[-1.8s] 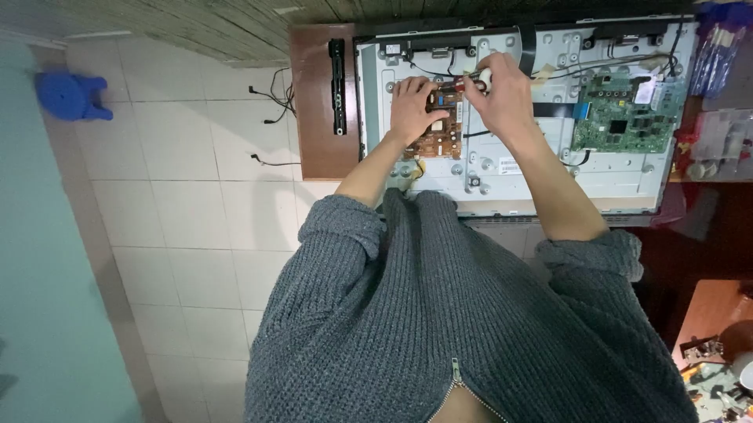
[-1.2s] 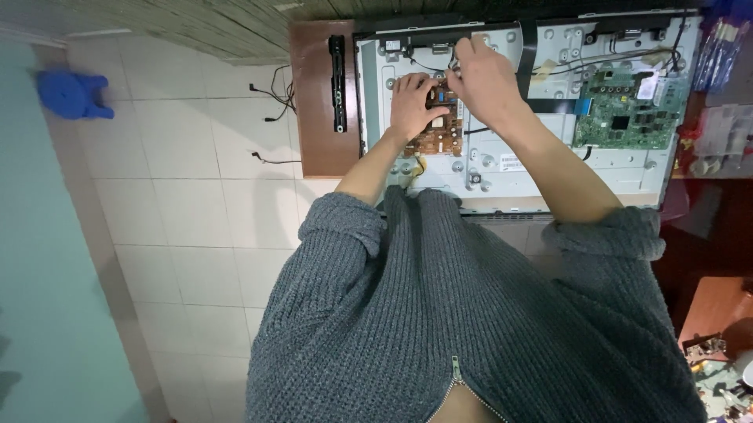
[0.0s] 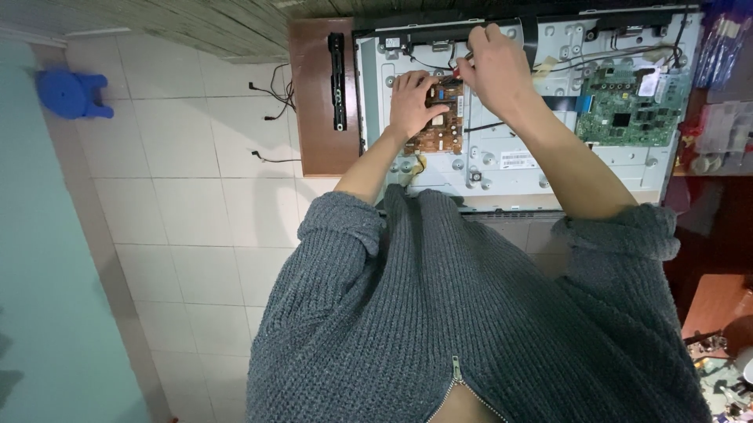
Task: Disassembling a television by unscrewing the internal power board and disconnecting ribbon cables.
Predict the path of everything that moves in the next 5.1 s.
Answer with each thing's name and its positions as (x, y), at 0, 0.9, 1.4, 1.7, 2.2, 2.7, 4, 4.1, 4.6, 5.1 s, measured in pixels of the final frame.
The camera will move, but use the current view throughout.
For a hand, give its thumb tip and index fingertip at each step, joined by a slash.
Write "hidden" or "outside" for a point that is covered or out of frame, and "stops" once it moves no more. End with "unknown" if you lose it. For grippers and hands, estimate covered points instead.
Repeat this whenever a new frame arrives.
red and white handled screwdriver: (459, 73) (457, 72) (454, 69) hidden hidden hidden (543, 130) (545, 134) (560, 137) (520, 140)
left hand: (450, 107)/(438, 79) (448, 106)/(438, 81) (449, 107)/(439, 81) (444, 97)/(438, 83) (443, 95)/(437, 79) (443, 93)/(439, 80) (498, 113)/(501, 103) (501, 114)/(504, 109) (502, 118)/(503, 115) (489, 125)/(495, 115)
right hand: (461, 56)/(476, 50) (456, 59)/(471, 52) (453, 68)/(462, 59) (451, 59)/(470, 76) (418, 78)/(464, 67) (448, 72)/(445, 61) (579, 132)/(583, 126) (585, 136)/(587, 130) (596, 154)/(599, 150) (521, 163)/(541, 160)

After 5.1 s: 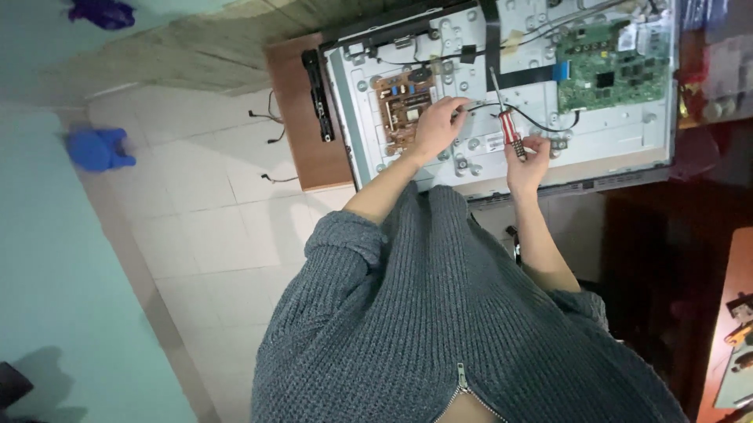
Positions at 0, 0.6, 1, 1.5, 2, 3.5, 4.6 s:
left hand: (467, 112)/(471, 101) (422, 99)/(410, 75) (430, 103)/(408, 69) (429, 104)/(407, 71) (432, 107)/(402, 67) (378, 118)/(366, 110) (386, 132)/(383, 118)
right hand: (510, 145)/(529, 139) (481, 126)/(487, 118) (413, 77)/(437, 61) (409, 73)/(433, 78) (421, 73)/(439, 87) (446, 125)/(445, 121) (444, 129)/(444, 118)

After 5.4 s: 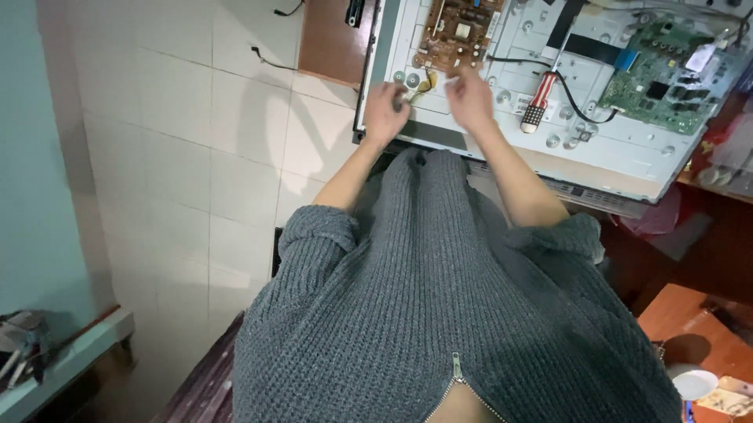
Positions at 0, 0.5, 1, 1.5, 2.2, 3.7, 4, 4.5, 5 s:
yellow taped wire connector: (425, 85) (432, 85) (442, 78) (434, 82) (422, 88) stops
left hand: (406, 101)/(408, 92) (409, 103)/(406, 99) (410, 103)/(408, 94) (402, 104)/(404, 96) (409, 87)/(412, 87) (428, 50)/(426, 45) (429, 51)/(427, 46) (429, 62)/(437, 45) (431, 65)/(434, 56)
right hand: (450, 85)/(445, 76) (428, 112)/(423, 97) (423, 107)/(422, 101) (414, 105)/(412, 102) (430, 76)/(434, 73) (432, 62)/(438, 65) (430, 69)/(431, 69) stops

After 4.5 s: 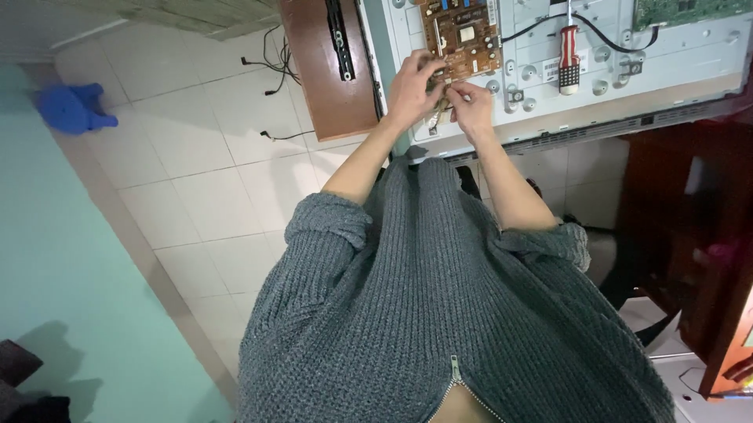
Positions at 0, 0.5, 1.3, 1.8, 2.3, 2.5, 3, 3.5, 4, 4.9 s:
left hand: (445, 83)/(445, 65) (447, 83)/(445, 73) (450, 60)/(434, 50) stops
right hand: (448, 89)/(444, 93) (448, 87)/(445, 92) (449, 83)/(452, 94) (446, 82)/(449, 93) (448, 81)/(441, 91) (448, 74)/(441, 80) (449, 72)/(444, 80) (449, 72)/(446, 80) (449, 73)/(445, 82) (440, 80)/(451, 94)

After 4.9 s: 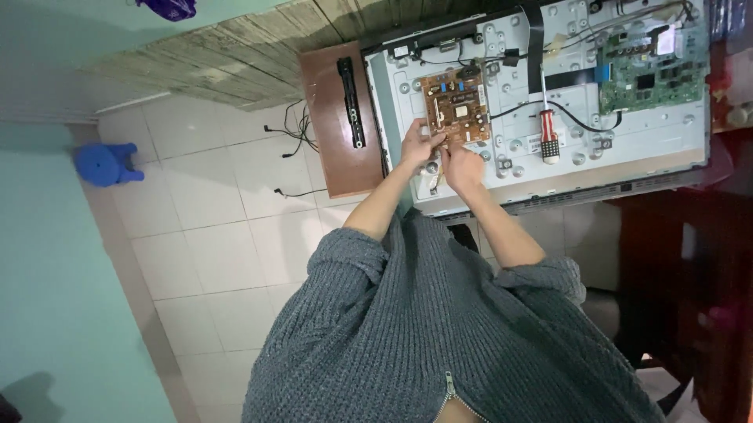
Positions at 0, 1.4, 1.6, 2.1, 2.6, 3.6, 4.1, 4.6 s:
left hand: (444, 134)/(432, 122) (444, 133)/(432, 123) (444, 134)/(434, 125) (442, 134)/(431, 126) (443, 131)/(432, 122) (439, 130)/(427, 124) (441, 135)/(425, 122) (475, 139)/(454, 112)
right hand: (440, 149)/(450, 160) (444, 144)/(447, 159) (439, 149)/(448, 163) (442, 150)/(444, 162) (446, 153)/(442, 159) (454, 156)/(453, 154) (492, 129)/(492, 119) (491, 127)/(490, 117)

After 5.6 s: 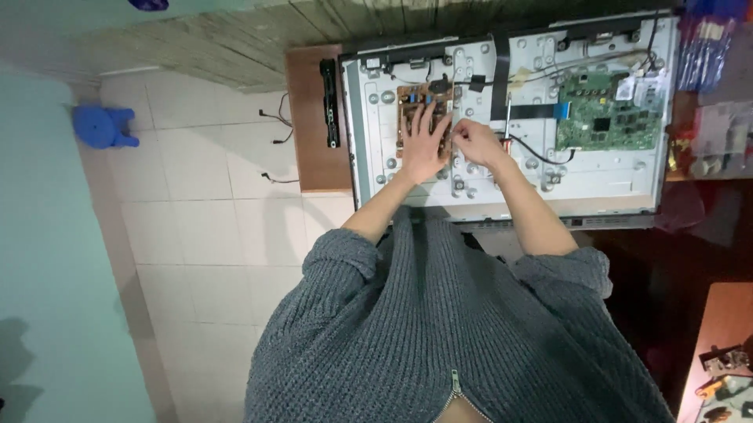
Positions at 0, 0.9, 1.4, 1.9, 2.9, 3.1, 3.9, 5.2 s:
brown power circuit board: (424, 120) (427, 121) (429, 116) (426, 114) (434, 93) (441, 91) (435, 88) (435, 85)
left hand: (450, 143)/(452, 112) (427, 145)/(402, 158) (429, 111)/(413, 130) (431, 118)/(419, 126) (442, 97)/(431, 106) (446, 95)/(434, 101) (441, 99)/(428, 100) (448, 100)/(436, 102)
right hand: (452, 136)/(453, 132) (450, 129)/(454, 137) (452, 131)/(452, 140) (448, 134)/(448, 145) (454, 123)/(452, 133) (456, 126)/(455, 134) (454, 124)/(454, 133) (453, 131)/(464, 121)

